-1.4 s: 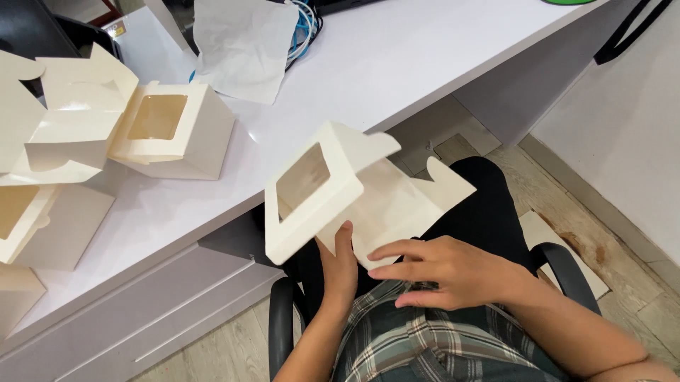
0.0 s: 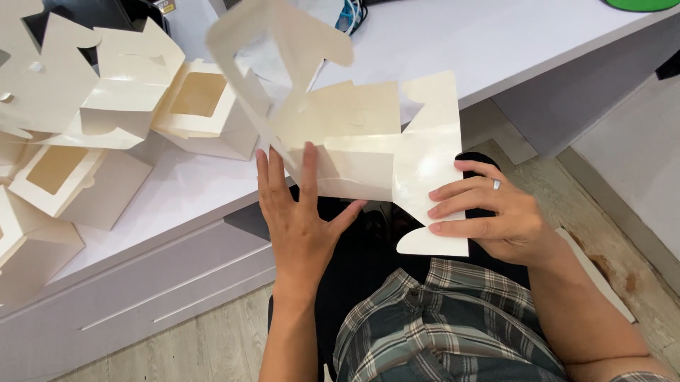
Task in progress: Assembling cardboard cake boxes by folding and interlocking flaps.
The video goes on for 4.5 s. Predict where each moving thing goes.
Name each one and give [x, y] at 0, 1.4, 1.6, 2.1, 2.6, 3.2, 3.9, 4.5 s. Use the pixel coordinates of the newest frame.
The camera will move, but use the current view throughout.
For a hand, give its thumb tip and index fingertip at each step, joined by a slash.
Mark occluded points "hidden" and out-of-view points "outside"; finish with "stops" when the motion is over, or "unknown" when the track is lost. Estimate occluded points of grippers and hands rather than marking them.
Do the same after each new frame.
white cardboard cake box with window lid: [356, 149] [436, 142] [432, 153] [396, 170] [401, 169] [454, 163] [450, 169] [408, 190]
left hand: [361, 195]/[314, 150] [423, 203]/[424, 179] [435, 234]/[417, 179] [376, 207]/[389, 203] [378, 207]/[392, 210] [423, 198]/[443, 202] [428, 211]/[435, 200] [384, 254]/[365, 222]
right hand: [459, 214]/[435, 233] [498, 206]/[510, 196] [494, 211]/[507, 201] [442, 211]/[459, 181] [440, 208]/[469, 182] [479, 206]/[513, 178] [490, 220]/[510, 191] [527, 163]/[443, 137]

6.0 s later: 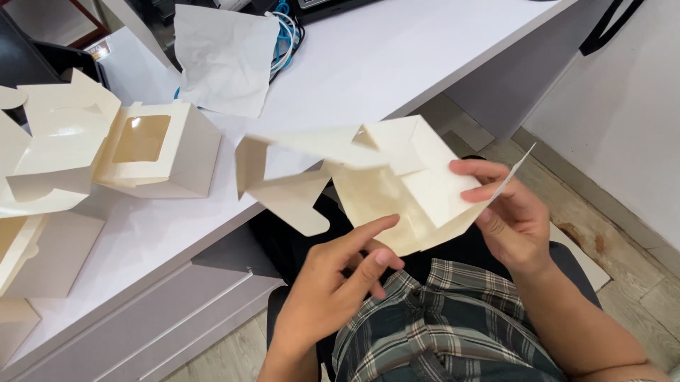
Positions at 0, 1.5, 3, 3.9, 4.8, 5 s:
white cardboard cake box with window lid: [395, 186] [297, 243] [308, 240] [307, 252] [362, 237] [360, 241]
left hand: [383, 252]/[395, 218] [317, 248]/[315, 222] [317, 245]/[301, 217] [337, 252]/[316, 215] [415, 267]/[393, 236] [408, 267]/[384, 236]
right hand: [479, 210]/[468, 200] [369, 287]/[359, 261] [388, 272]/[366, 259] [376, 277]/[358, 248] [416, 248]/[417, 213] [403, 252]/[411, 208]

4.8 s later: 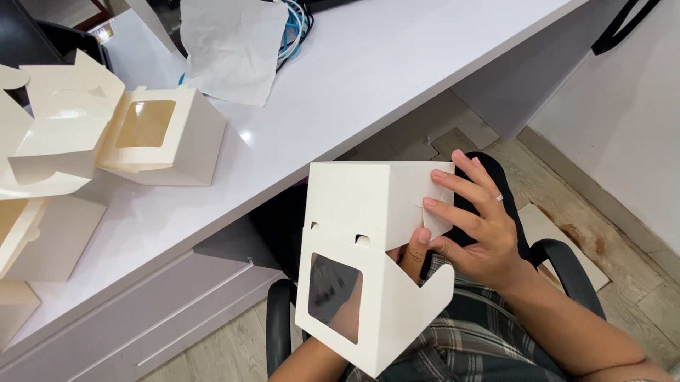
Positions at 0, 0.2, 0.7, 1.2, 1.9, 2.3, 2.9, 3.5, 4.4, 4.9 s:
white cardboard cake box with window lid: [372, 228] [369, 232] [347, 250] [322, 254] [378, 184] [406, 185] [396, 208] [365, 245] [393, 256] [429, 232]
left hand: [423, 260]/[403, 228] [416, 259]/[393, 228] [339, 240]/[326, 228] [366, 267]/[356, 257] [365, 237]/[373, 238] [368, 206]/[330, 167] [354, 235]/[309, 174] [312, 251]/[274, 196] [348, 243]/[349, 217] [379, 215]/[400, 203]
right hand: [427, 241]/[429, 205] [413, 244]/[423, 200] [388, 266]/[392, 209] [371, 269]/[373, 203] [434, 187]/[432, 146] [450, 186]/[437, 149] [426, 204]/[400, 177] [417, 229]/[382, 182] [437, 225]/[402, 178] [461, 196]/[423, 180]

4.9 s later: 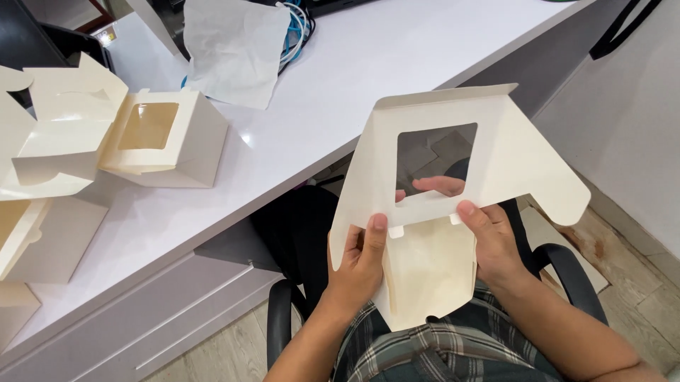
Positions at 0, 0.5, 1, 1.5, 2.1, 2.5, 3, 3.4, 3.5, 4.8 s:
white cardboard cake box with window lid: [430, 233] [408, 241] [372, 255] [378, 250] [425, 212] [446, 195] [414, 198] [319, 214] [310, 214] [398, 203]
left hand: [381, 217]/[401, 205] [355, 222]/[379, 200] [309, 247]/[335, 219] [323, 240]/[346, 214] [410, 243]/[378, 180] [416, 224]/[384, 165] [359, 218]/[344, 174] [324, 229]/[250, 190] [324, 232]/[234, 203] [403, 225]/[403, 239]
right hand: [463, 198]/[424, 182] [424, 202]/[389, 193] [388, 214]/[361, 210] [393, 205]/[366, 203] [460, 167]/[442, 165] [488, 169]/[458, 155] [463, 196]/[460, 157] [491, 176]/[500, 155] [497, 199]/[495, 185] [524, 203]/[463, 192]

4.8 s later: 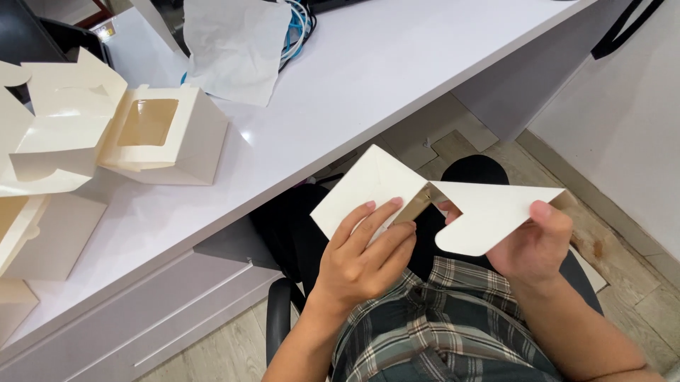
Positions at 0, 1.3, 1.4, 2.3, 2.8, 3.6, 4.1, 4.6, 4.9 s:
white cardboard cake box with window lid: [404, 204] [373, 216] [368, 214] [424, 185] [407, 197] [358, 218] [398, 218] [439, 207] [423, 207]
left hand: [409, 226]/[410, 240] [341, 288]/[261, 199] [339, 287]/[261, 198] [426, 258]/[338, 175] [409, 275]/[317, 191] [365, 315]/[258, 235] [386, 323]/[296, 213] [419, 285]/[353, 175] [411, 287]/[339, 180]
right hand: [533, 204]/[470, 193] [450, 218]/[448, 181] [442, 223]/[444, 186] [447, 234]/[435, 215] [433, 256]/[432, 219] [428, 251]/[406, 229] [450, 272]/[438, 241] [454, 261]/[446, 218] [444, 273]/[436, 218]

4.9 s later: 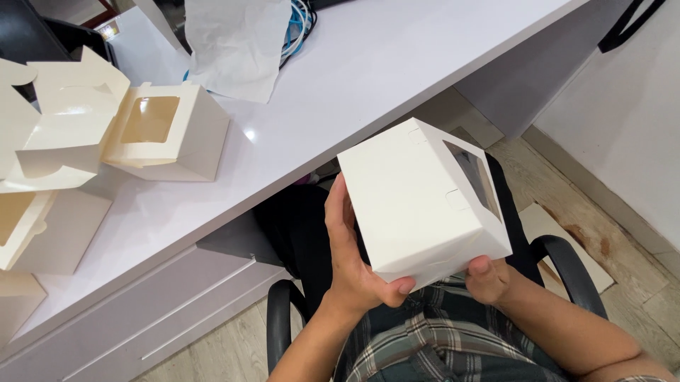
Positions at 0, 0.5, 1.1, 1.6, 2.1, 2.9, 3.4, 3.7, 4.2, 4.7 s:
white cardboard cake box with window lid: [425, 204] [332, 214] [339, 230] [403, 218] [435, 218] [385, 234] [384, 257] [384, 250] [441, 246] [431, 256]
left hand: [411, 283]/[340, 176] [265, 277]/[275, 208] [216, 250]/[281, 197] [277, 194]/[320, 173] [305, 181]/[355, 168] [289, 233]/[352, 208] [323, 315]/[309, 226] [301, 286]/[310, 219] [393, 291]/[388, 212] [385, 306]/[360, 197]
right hand: [447, 270]/[439, 215] [430, 301]/[405, 234] [416, 234]/[431, 173] [444, 243]/[476, 166] [472, 217]/[510, 168] [449, 305]/[410, 181] [445, 261]/[395, 180] [450, 239]/[395, 183] [511, 241]/[492, 182] [523, 316]/[471, 208]

